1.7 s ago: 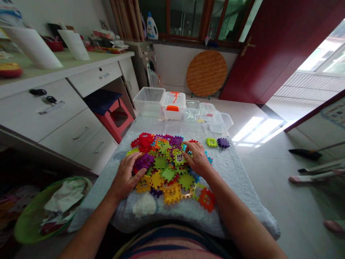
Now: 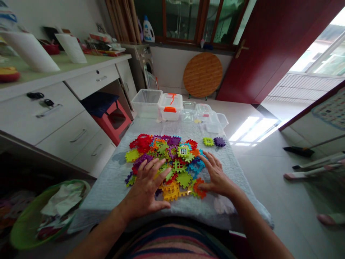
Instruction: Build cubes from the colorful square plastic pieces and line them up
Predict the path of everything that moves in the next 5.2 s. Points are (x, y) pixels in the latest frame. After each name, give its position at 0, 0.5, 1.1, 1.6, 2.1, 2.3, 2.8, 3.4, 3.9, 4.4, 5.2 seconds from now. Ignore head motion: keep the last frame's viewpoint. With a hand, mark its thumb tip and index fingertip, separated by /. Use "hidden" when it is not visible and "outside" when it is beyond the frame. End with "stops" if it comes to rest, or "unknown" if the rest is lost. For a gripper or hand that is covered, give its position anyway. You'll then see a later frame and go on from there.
solid orange square piece: hidden hidden hidden (186, 145) (187, 143) (188, 142) (191, 138) (192, 143) (196, 141) (196, 142) hidden
red square frame piece: (191, 145) (191, 145) (189, 143) (165, 153) stops
left hand: (168, 206)/(171, 170) (167, 193)/(170, 169) (137, 141)/(139, 139) (139, 144)/(139, 141) stops
right hand: (197, 187)/(198, 157) (201, 162)/(199, 153) (191, 148)/(188, 141) (189, 142)/(185, 137) (189, 147)/(188, 141) (192, 143)/(189, 141) (193, 140)/(193, 143) (191, 147)/(191, 141) (198, 145)/(197, 133) (197, 146)/(195, 136) (185, 146)/(186, 135)

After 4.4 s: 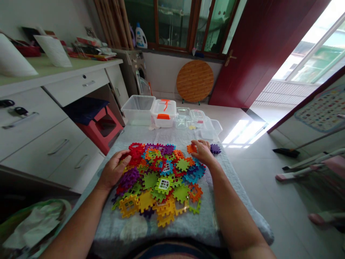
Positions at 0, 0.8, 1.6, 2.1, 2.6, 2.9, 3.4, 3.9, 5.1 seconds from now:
solid orange square piece: (178, 154) (180, 150) (191, 148) (191, 148) (191, 148) (191, 148) hidden hidden hidden
solid orange square piece: hidden hidden hidden hidden (187, 163) (187, 162) (187, 158) (180, 164) (191, 148)
right hand: (193, 154)/(190, 144) (180, 155)/(181, 143) (194, 152)/(189, 144) (187, 155)/(185, 153) (184, 155)/(180, 153) (190, 156)/(191, 157) (192, 156)/(188, 149) (183, 158)/(181, 153) (196, 152)/(191, 142)

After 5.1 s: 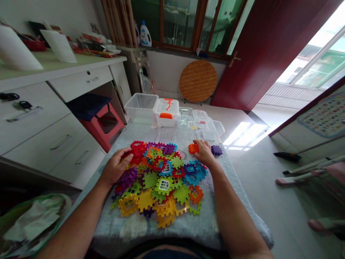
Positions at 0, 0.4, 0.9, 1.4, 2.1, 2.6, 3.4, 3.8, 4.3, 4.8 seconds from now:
light blue square frame piece: (190, 168) (190, 168) (190, 168) (191, 169) (201, 165) (192, 179) stops
left hand: (132, 155)/(133, 151) (132, 155)/(132, 151) (131, 155)/(132, 150) (132, 155)/(132, 151) (132, 155)/(132, 151) (132, 155)/(132, 151) (124, 151)/(126, 148) (123, 152)/(125, 149) (122, 153)/(123, 150) (124, 154)/(126, 151)
right hand: (197, 153)/(192, 143) (196, 155)/(192, 143) (197, 153)/(194, 139) (200, 173)/(191, 166) (202, 158)/(199, 156) (199, 161)/(196, 159) (170, 149)/(166, 146) (165, 152)/(158, 149) (170, 147)/(163, 142) (159, 165)/(156, 158)

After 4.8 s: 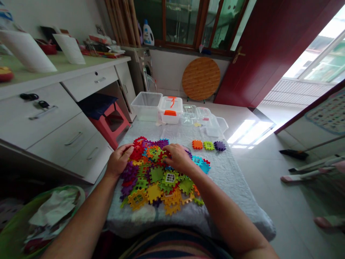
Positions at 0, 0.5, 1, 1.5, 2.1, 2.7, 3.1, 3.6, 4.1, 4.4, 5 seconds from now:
light blue square frame piece: (197, 167) (197, 167) (197, 167) (197, 167) (197, 167) (197, 167) (203, 167) (207, 166) (201, 168) stops
right hand: (165, 158)/(162, 152) (172, 152)/(170, 149) (175, 161)/(173, 157) (173, 159)/(171, 158) (193, 158)/(192, 152) (213, 165)/(212, 157) (209, 174)/(199, 166) (205, 165)/(203, 163) (208, 168)/(204, 163) (220, 162)/(219, 156) (210, 167)/(212, 156)

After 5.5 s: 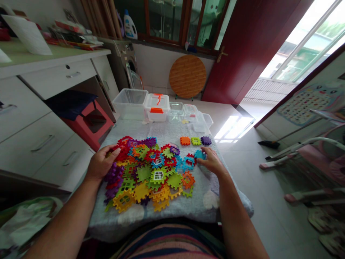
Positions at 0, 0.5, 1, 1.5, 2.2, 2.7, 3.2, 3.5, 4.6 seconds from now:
solid light blue square piece: (199, 155) (185, 139) (174, 141) stops
right hand: (198, 160)/(199, 149) (185, 145)/(183, 130) (176, 146)/(171, 134) (178, 138)/(175, 126) (176, 146)/(171, 136) (175, 150)/(173, 145) (177, 156)/(174, 154) (181, 146)/(178, 143) (181, 139)/(179, 127)

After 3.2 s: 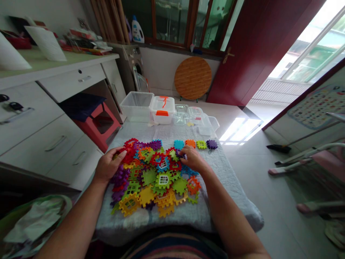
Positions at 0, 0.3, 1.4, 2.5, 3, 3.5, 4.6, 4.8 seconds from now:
right hand: (182, 160)/(179, 158) (187, 150)/(183, 146) (187, 142)/(184, 130) (201, 149)/(197, 138) (201, 147)/(197, 139) (202, 146)/(198, 140) (212, 148)/(208, 140) (213, 148)/(209, 138)

